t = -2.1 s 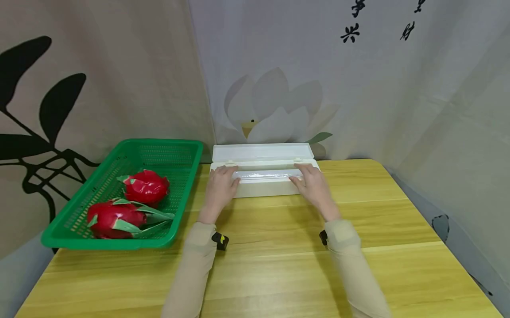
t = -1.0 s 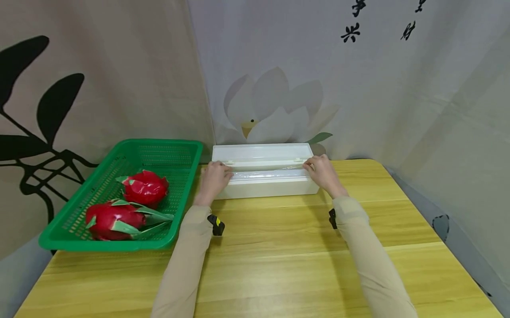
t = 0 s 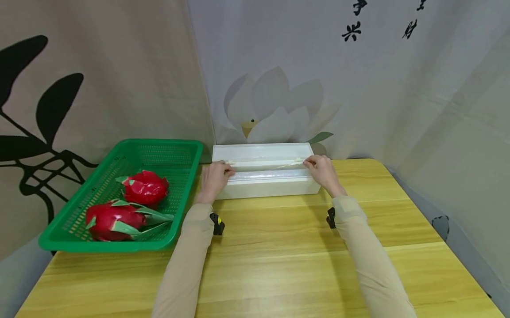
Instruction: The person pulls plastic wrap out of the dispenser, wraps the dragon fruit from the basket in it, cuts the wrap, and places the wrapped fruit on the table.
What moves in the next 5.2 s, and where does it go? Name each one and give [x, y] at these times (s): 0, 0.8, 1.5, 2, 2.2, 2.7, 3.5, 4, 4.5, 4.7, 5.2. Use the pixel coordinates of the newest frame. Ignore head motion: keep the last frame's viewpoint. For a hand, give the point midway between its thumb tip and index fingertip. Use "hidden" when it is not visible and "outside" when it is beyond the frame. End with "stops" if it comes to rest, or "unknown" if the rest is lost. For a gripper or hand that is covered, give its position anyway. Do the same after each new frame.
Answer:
left hand: [230, 173] [233, 172] [232, 168] [232, 169] [230, 169] [227, 168] [226, 162] [225, 156] [225, 157] [224, 154] [224, 150]
right hand: [299, 163] [300, 162] [300, 159] [298, 162] [297, 164] [297, 163] [299, 157] [301, 152] [301, 151] [302, 149] [304, 147]

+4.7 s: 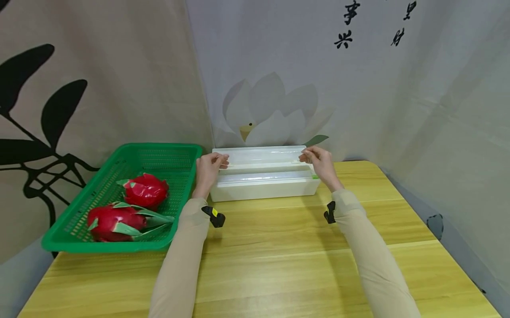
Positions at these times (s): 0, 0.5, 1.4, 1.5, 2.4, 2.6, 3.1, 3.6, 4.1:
clear plastic wrap sheet: [264, 163] [265, 161] [265, 156] [265, 155] [265, 151] [265, 149] [265, 146] [265, 143] [267, 140]
left hand: [223, 157] [223, 153] [222, 145] [222, 143] [220, 134] [219, 131] [217, 125] [218, 120] [218, 114]
right hand: [298, 151] [300, 149] [303, 141] [303, 140] [306, 130] [307, 128] [308, 122] [310, 117] [313, 111]

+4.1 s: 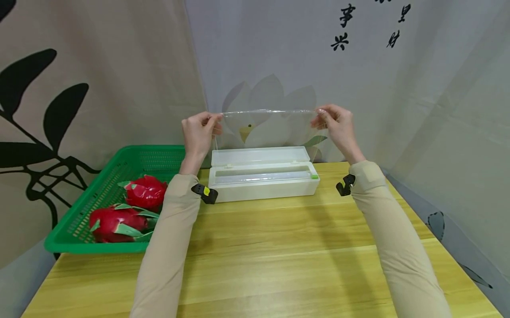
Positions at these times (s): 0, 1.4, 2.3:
clear plastic wrap sheet: [265, 140] [265, 134] [266, 128]
left hand: [217, 116] [213, 104] [211, 94]
right hand: [311, 112] [314, 97] [316, 85]

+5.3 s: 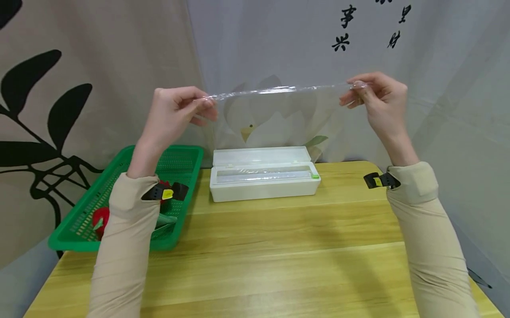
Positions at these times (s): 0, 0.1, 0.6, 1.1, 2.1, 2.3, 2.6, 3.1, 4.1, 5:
clear plastic wrap sheet: [271, 129] [271, 132] [274, 151] [275, 177] [274, 224] [273, 230] [272, 235] [272, 241] [272, 241] [274, 245]
left hand: [210, 105] [209, 112] [205, 140] [205, 187] [212, 280] [214, 287] [214, 294] [220, 308] [221, 309] [229, 312]
right hand: [344, 84] [345, 89] [355, 122] [363, 169] [348, 269] [343, 277] [335, 280] [327, 286] [335, 291] [342, 291]

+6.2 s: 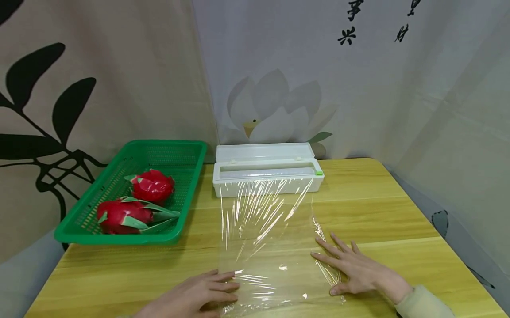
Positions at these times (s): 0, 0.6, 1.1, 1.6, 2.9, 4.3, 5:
red dragon fruit with green leaves: [152, 186] [152, 186] [152, 186] [154, 186] [152, 188] [160, 169] [178, 164]
left hand: [228, 305] [210, 248] [170, 171] [155, 182] [151, 189] [159, 170] [175, 167]

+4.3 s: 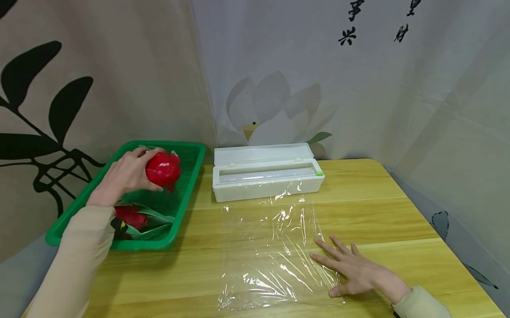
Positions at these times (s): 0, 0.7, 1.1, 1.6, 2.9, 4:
red dragon fruit with green leaves: [159, 169] [177, 164] [184, 163] [215, 176] [283, 235] [278, 239]
left hand: [158, 170] [174, 167] [184, 169] [215, 183] [286, 239] [282, 244]

